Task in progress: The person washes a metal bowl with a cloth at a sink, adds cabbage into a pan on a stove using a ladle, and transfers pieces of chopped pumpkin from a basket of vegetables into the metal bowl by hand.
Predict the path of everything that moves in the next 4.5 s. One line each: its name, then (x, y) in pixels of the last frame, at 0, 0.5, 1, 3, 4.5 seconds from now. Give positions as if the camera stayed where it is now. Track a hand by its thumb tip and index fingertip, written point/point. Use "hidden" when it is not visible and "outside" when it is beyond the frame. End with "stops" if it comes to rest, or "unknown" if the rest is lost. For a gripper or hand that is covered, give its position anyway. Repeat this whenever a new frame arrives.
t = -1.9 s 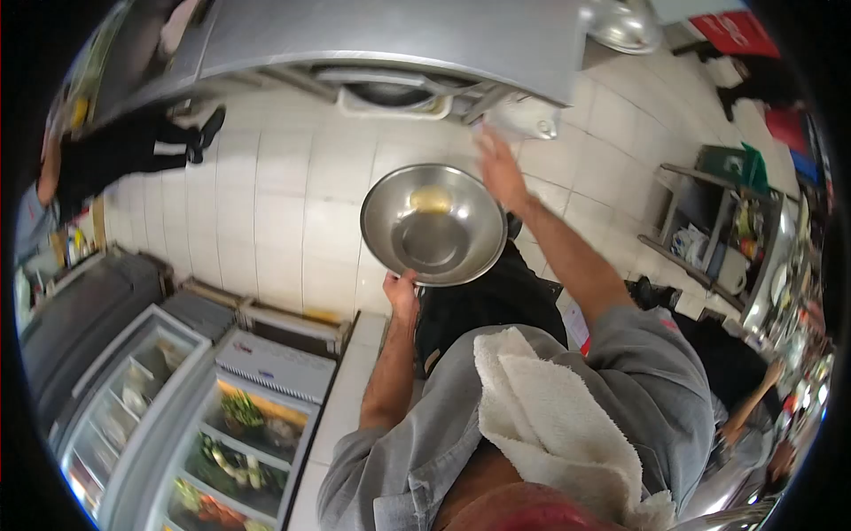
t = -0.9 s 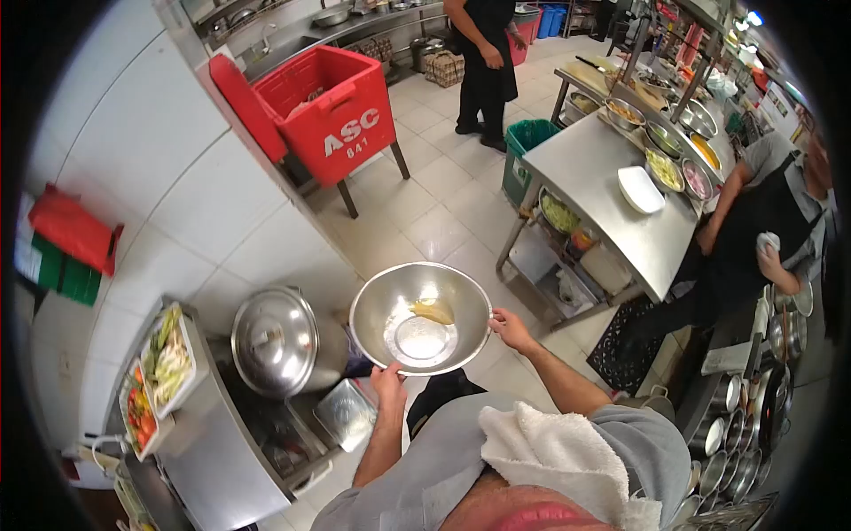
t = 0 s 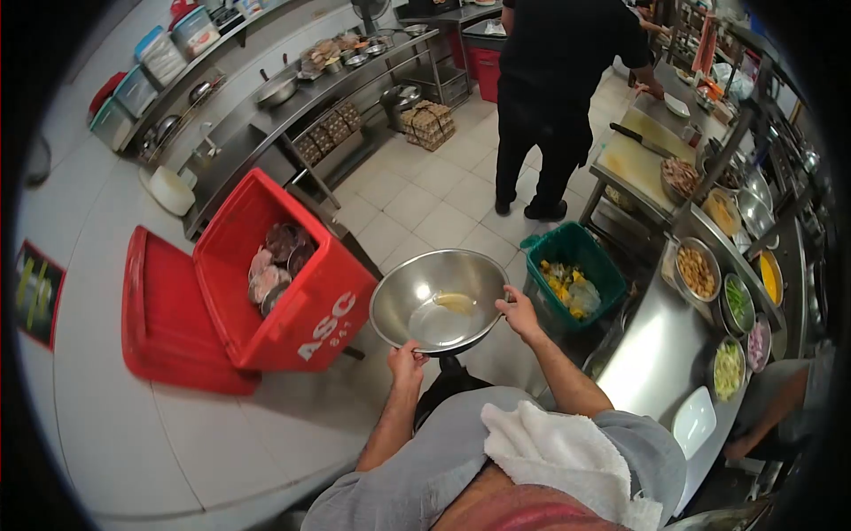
large metal bowl: (440, 303) (421, 168) (406, 101) (550, 13) (586, 0)
left hand: (415, 339)/(408, 338) (400, 192)/(393, 192) (390, 115)/(383, 117) (538, 14)/(536, 13) outside
right hand: (498, 300)/(504, 283) (476, 172)/(484, 166) (471, 125)/(477, 124) (580, 69)/(583, 72) (598, 4)/(597, 7)

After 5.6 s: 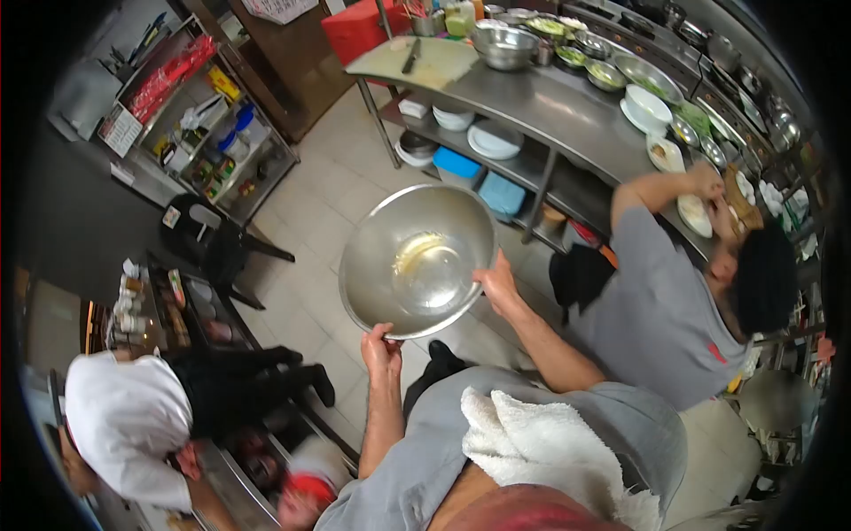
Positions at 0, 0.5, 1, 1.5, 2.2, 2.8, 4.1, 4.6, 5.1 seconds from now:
large metal bowl: (419, 262) (345, 153) (288, 115) (288, 75) (309, 26) outside outside outside outside
left hand: (388, 322)/(382, 322) (306, 181)/(310, 181) (258, 127)/(260, 129) (256, 81)/(258, 83) (284, 30)/(285, 28) outside outside outside outside
right hand: (476, 271)/(482, 237) (364, 135)/(371, 115) (298, 91)/(301, 83) (292, 60)/(298, 52) (310, 15)/(317, 10) outside outside outside outside

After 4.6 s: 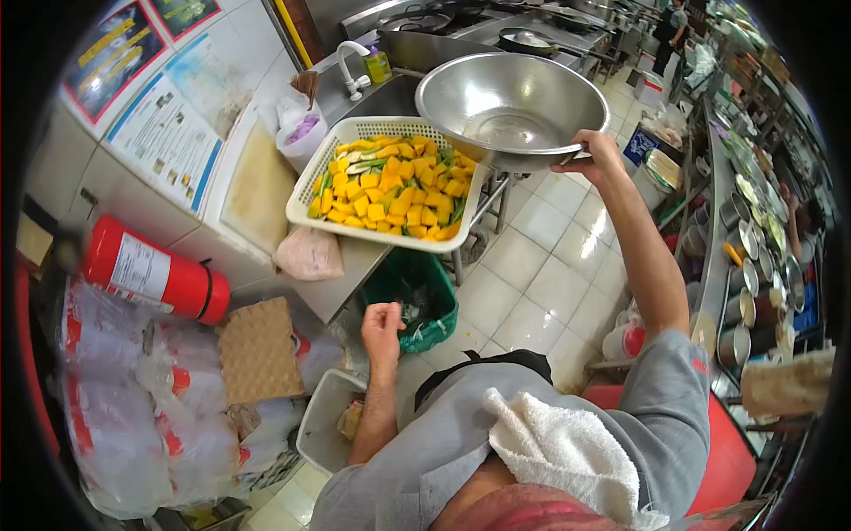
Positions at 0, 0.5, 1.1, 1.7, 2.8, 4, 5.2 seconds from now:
large metal bowl: (512, 109) (434, 84) (413, 133) stops
white basket of chopped vegetables: (388, 183) (403, 181) (395, 188) (399, 134) (382, 126) stops
purple cloth: (302, 127) (302, 127) (302, 127) (302, 127) (309, 66) (388, 100) (389, 89)
white faucet handle: (360, 82) (360, 82) (360, 82) (361, 81) (361, 77) (370, 65) (362, 76)
left hand: (395, 303)/(393, 306) (412, 223)/(397, 234) (394, 245)/(381, 247) (353, 129)/(340, 128) (294, 49)/(290, 48) (379, 84)/(375, 84) (374, 74)/(371, 85)
right hand: (574, 135)/(575, 128) (475, 69)/(473, 69) (441, 120)/(444, 112) (356, 75)/(357, 75) (362, 76)/(365, 76) (385, 104)/(384, 107) (357, 68)/(359, 76)

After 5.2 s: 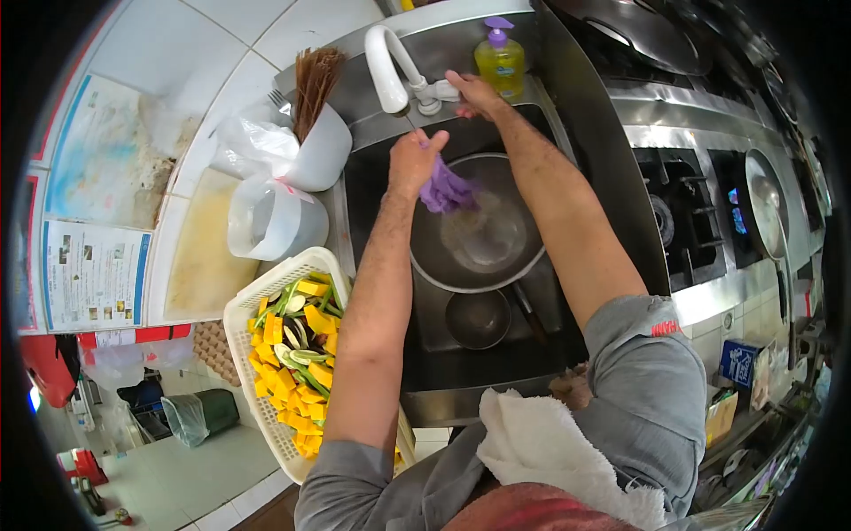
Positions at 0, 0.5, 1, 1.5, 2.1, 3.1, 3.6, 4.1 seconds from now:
purple cloth: (445, 186) (447, 191) (448, 191) (458, 197) (460, 191) (449, 179) (462, 205) (457, 198)
left hand: (442, 127)/(426, 146) (447, 165)/(445, 162) (417, 162)/(428, 160) (448, 157)/(452, 156) (439, 160)/(462, 154) (442, 165)/(432, 166) (453, 160)/(451, 160) (431, 172)/(434, 170)
right hand: (445, 68)/(455, 75) (437, 92)/(448, 80) (447, 167)/(439, 167) (490, 167)/(486, 164) (456, 161)/(448, 152) (444, 203)/(458, 179) (474, 178)/(492, 147) (452, 165)/(448, 155)

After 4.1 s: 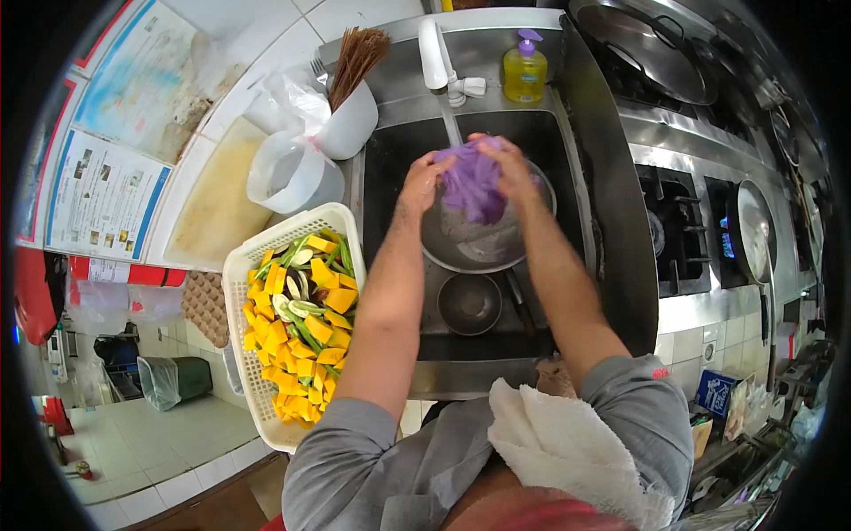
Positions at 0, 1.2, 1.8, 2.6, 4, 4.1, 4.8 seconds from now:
purple cloth: (472, 178) (469, 175) (464, 173) (464, 162) (465, 179) (478, 174) (473, 160)
left hand: (452, 153)/(454, 152) (446, 146)/(456, 147) (469, 146)/(467, 134) (473, 161)/(461, 153) (458, 119)/(459, 119) (481, 124)/(479, 126) (470, 135)/(470, 129)
right hand: (473, 148)/(470, 140) (486, 152)/(481, 143) (474, 133)/(458, 139) (456, 200)/(464, 177) (490, 169)/(494, 168) (486, 165)/(482, 174) (497, 145)/(485, 147)

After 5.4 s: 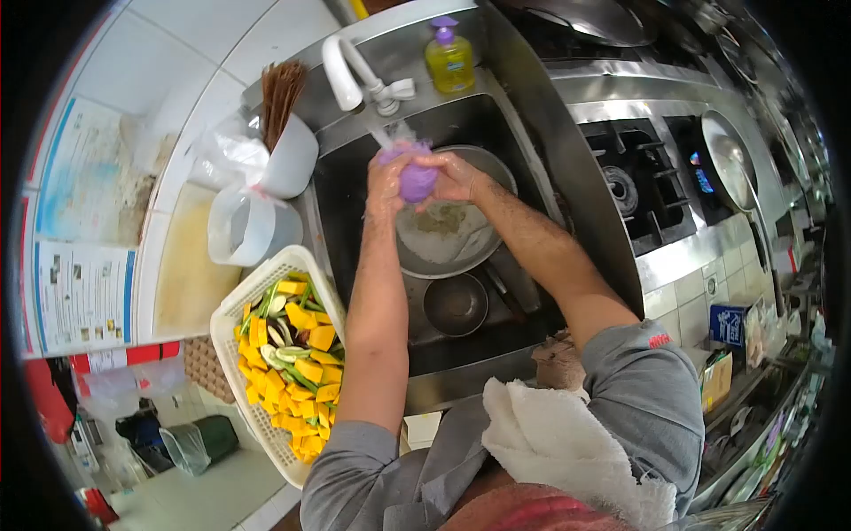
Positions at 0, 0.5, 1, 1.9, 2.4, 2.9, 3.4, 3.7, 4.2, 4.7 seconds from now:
large metal bowl: (451, 214) (451, 214) (451, 214) (451, 214) (451, 214) (451, 214) (451, 214) (451, 214) (451, 214) (425, 214)
purple cloth: (414, 173) (420, 172) (424, 178) (407, 193) (423, 173) (416, 172) (405, 189) (421, 221) (404, 245) (463, 300)
left hand: (412, 150)/(408, 139) (420, 165)/(414, 165) (403, 156)/(397, 158) (379, 170)/(398, 172) (423, 158)/(410, 159) (417, 157)/(397, 138) (394, 167)/(391, 168) (417, 196)/(412, 196) (392, 225)/(381, 227) (450, 276)/(439, 278)
right hand: (420, 152)/(403, 148) (403, 204)/(401, 185) (414, 168)/(409, 169) (404, 157)/(402, 150) (419, 140)/(406, 150) (393, 95)/(400, 78) (407, 149)/(388, 173) (416, 234)/(407, 229) (456, 226)/(470, 183) (464, 179)/(464, 166)

